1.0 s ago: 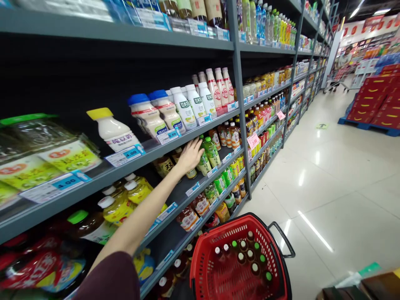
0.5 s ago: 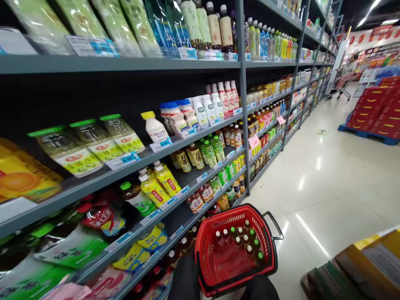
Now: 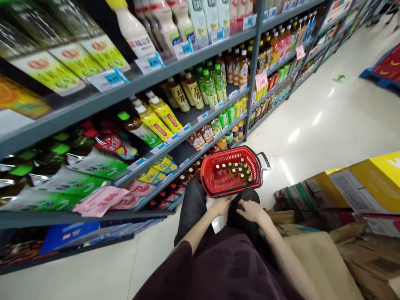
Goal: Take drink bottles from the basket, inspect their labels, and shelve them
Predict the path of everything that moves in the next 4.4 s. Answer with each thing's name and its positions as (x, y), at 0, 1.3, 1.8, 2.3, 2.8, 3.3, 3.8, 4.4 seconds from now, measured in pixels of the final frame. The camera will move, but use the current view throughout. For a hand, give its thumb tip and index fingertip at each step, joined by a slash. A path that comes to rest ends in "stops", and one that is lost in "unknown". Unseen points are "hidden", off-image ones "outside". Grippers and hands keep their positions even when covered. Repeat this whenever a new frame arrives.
white-capped tea bottle with white and orange label: (218, 171) (217, 168) (218, 174) (219, 183) (234, 213) (222, 221) (222, 217) (222, 218)
left hand: (231, 210)/(231, 206) (220, 169)/(218, 167) (216, 176)/(217, 174) (213, 182)/(216, 182) (223, 214)/(230, 213) (215, 193)/(217, 188) (215, 190)/(218, 188) (213, 194)/(220, 192)

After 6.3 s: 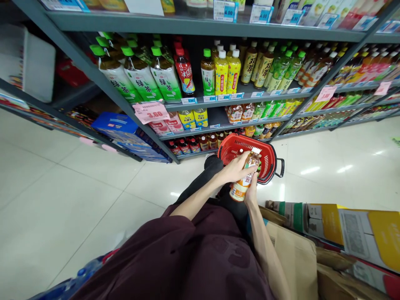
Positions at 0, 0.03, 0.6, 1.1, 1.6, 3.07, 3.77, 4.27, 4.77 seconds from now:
left hand: (257, 168)/(255, 156) (257, 169)/(256, 157) (253, 175)/(257, 160) (248, 169)/(254, 158) (251, 168)/(256, 158) (252, 171)/(257, 158) (252, 167)/(256, 155) (252, 172)/(255, 157) (252, 174)/(256, 156)

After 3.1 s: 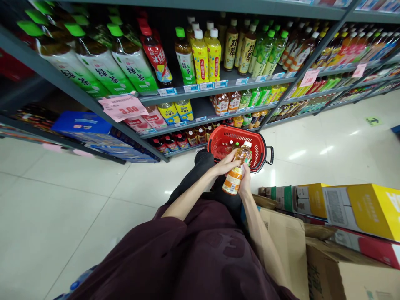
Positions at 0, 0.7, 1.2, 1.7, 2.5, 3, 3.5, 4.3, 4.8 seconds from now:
left hand: (241, 162)/(245, 149) (241, 159)/(244, 146) (241, 164)/(244, 148) (241, 166)/(245, 147) (241, 156)/(241, 149) (242, 154)/(243, 152) (244, 157)/(243, 152) (243, 154)/(244, 152) (244, 159)/(244, 153)

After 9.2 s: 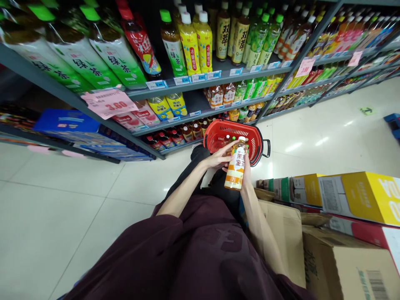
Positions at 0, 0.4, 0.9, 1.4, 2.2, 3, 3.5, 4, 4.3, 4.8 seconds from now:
left hand: (237, 159)/(241, 141) (237, 155)/(241, 143) (238, 150)/(243, 143) (240, 161)/(243, 144) (239, 157)/(243, 145) (236, 148)/(240, 142) (238, 149)/(241, 145) (236, 146)/(240, 144) (234, 144)/(237, 143) (240, 151)/(240, 146)
right hand: (246, 153)/(235, 153) (245, 153)/(233, 154) (240, 154)/(236, 152) (244, 154)/(232, 157) (246, 153)/(233, 157) (236, 155)/(232, 155) (234, 155)/(234, 153) (240, 154)/(237, 151) (246, 152)/(230, 156) (250, 153)/(235, 156)

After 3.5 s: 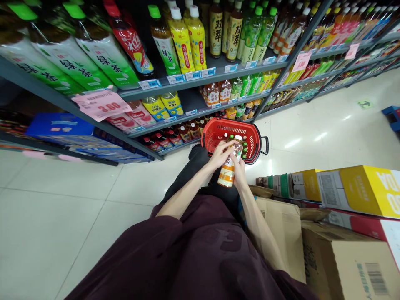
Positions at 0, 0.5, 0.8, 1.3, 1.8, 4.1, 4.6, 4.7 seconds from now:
left hand: (235, 147)/(238, 143) (232, 144)/(237, 142) (231, 143)/(234, 141) (237, 149)/(236, 144) (237, 152)/(237, 146) (224, 155)/(223, 147) stops
right hand: (231, 154)/(230, 152) (237, 152)/(234, 149) (242, 150)/(227, 155) (247, 151)/(232, 154) (247, 152)/(232, 154) unknown

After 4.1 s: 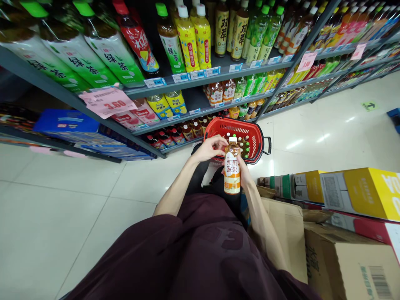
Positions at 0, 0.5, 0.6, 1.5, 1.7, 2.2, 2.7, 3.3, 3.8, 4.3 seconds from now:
white-capped tea bottle with white and orange label: (232, 166) (232, 166) (232, 166) (230, 171) (229, 171) (226, 168) (230, 156) (232, 157) (234, 148) (255, 96)
left hand: (227, 154)/(227, 146) (226, 152)/(227, 146) (226, 152)/(227, 146) (226, 159)/(236, 143) (228, 158)/(237, 148) (236, 155)/(234, 149) (237, 158)/(239, 152) (230, 166)/(238, 159) (222, 157)/(224, 153) (245, 106)/(243, 93)

